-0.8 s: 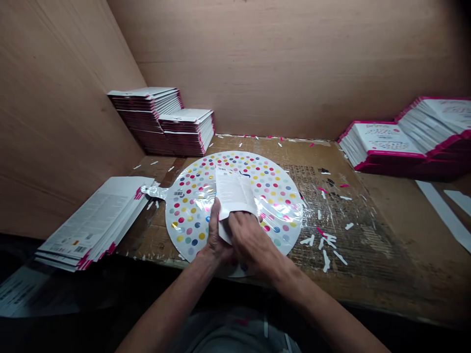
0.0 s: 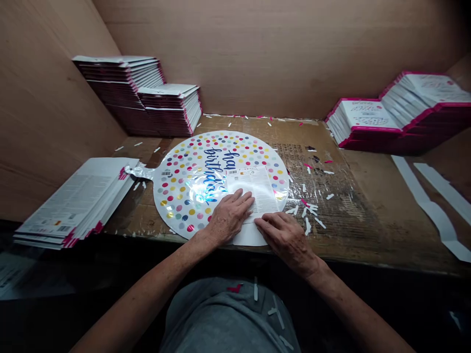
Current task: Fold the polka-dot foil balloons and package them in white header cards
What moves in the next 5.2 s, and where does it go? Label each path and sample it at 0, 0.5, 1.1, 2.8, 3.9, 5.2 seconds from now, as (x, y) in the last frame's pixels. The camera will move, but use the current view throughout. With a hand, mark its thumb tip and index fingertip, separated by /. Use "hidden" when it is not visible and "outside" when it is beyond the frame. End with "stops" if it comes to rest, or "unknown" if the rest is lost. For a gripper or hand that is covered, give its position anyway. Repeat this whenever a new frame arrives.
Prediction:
white header card sleeve: (252, 199) (255, 204) (252, 204) (163, 96) (166, 88) (166, 88)
polka-dot foil balloon: (221, 182) (221, 182) (221, 182) (221, 182) (222, 181) (230, 185)
left hand: (249, 211)/(256, 203) (248, 212)/(258, 205) (246, 255)/(246, 242) (138, 92)/(140, 106) (179, 207)/(182, 200) unknown
right hand: (261, 227)/(254, 223) (256, 233)/(264, 236) (267, 245)/(264, 242) (192, 224)/(199, 228) (155, 177)/(159, 178) (246, 165)/(252, 173)

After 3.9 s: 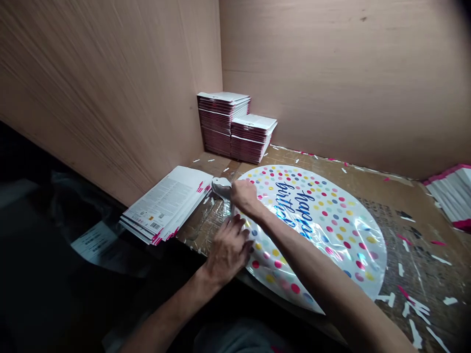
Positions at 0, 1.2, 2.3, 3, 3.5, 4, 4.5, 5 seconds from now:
polka-dot foil balloon: (303, 226) (296, 226) (305, 237) (354, 264) (308, 240) (307, 239) (312, 198) (314, 199)
right hand: (226, 194)/(229, 196) (327, 213)/(333, 224) (312, 207)/(312, 193) (313, 311)/(300, 284) (374, 274)/(372, 247) (356, 261)/(334, 242) (341, 211)/(339, 218) (350, 215)/(351, 222)

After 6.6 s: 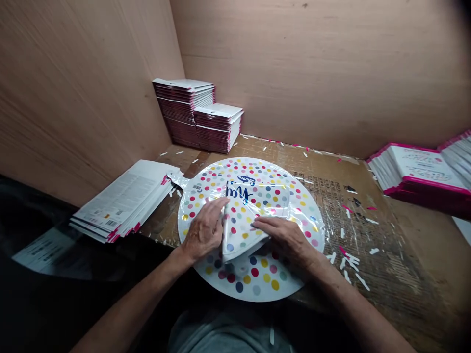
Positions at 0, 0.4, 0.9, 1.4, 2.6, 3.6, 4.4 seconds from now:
polka-dot foil balloon: (249, 218) (246, 198) (234, 196) (239, 189) (243, 195) (255, 247) (263, 251)
white header card sleeve: (122, 193) (122, 193) (122, 193) (122, 193) (122, 193) (132, 191) (237, 202)
left hand: (225, 223)/(229, 208) (225, 209)/(225, 203) (217, 206)/(205, 188) (218, 198)/(223, 192) (235, 192)/(227, 195) (134, 188)/(135, 193) (235, 226)/(236, 229)
right hand: (269, 232)/(254, 224) (254, 202)/(253, 208) (243, 196)/(249, 203) (228, 207)/(225, 206) (241, 185)/(246, 184) (255, 224)/(263, 231) (258, 232)/(259, 222)

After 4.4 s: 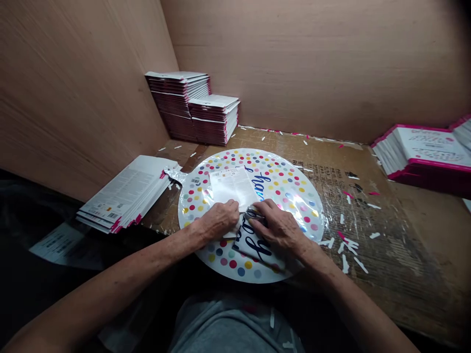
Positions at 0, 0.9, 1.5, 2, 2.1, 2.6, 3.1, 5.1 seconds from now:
polka-dot foil balloon: (259, 238) (258, 220) (259, 220) hidden hidden hidden hidden hidden
white header card sleeve: (233, 192) (248, 169) (233, 176) (250, 189) (250, 197) (286, 231) (288, 228) (252, 181)
left hand: (232, 215)/(233, 218) (241, 201)/(240, 194) (216, 192)/(258, 193) (231, 194)/(268, 201) (230, 191)/(257, 215) (279, 230)/(281, 220) (283, 230)/(285, 218) unknown
right hand: (253, 220)/(256, 211) (265, 197)/(274, 206) (266, 244)/(256, 226) (250, 222)/(243, 213) (250, 240)/(242, 224) (291, 254)/(285, 249) (281, 251)/(285, 254) (249, 206)/(253, 213)

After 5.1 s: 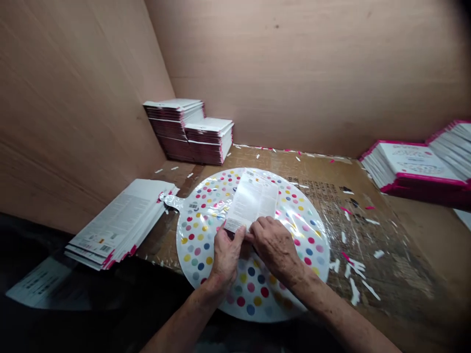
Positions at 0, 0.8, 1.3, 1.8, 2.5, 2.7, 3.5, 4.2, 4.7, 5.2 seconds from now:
white header card sleeve: (252, 203) (222, 156) (205, 134) (209, 128) stops
polka-dot foil balloon: (252, 238) (252, 238) (252, 238) (252, 238) (256, 221) (256, 221) (259, 224) (258, 231) (263, 236) (254, 223)
right hand: (250, 230)/(255, 237) (217, 233)/(219, 238) (217, 225)/(219, 233) (202, 120)/(208, 119) (166, 220)/(172, 215) (184, 205)/(190, 205) (191, 203)/(198, 210) (244, 189)/(245, 194) (255, 184)/(255, 188) unknown

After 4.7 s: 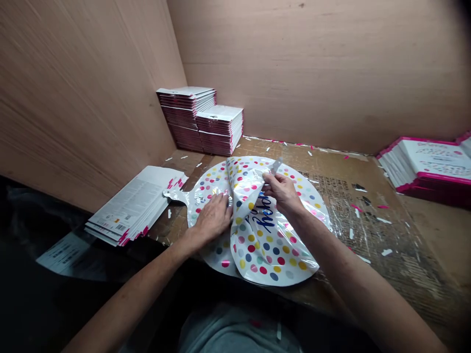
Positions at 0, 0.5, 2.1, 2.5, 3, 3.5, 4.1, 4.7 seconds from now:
polka-dot foil balloon: (269, 226) (261, 213) (256, 217) (266, 203) (270, 214) (263, 212) (269, 183) (271, 185)
left hand: (228, 205)/(229, 201) (267, 256)/(258, 231) (233, 257)/(221, 268) (249, 235)/(237, 254) (247, 255)/(221, 261) (278, 215)/(275, 194) (237, 186)/(237, 183) (269, 180)/(261, 165)

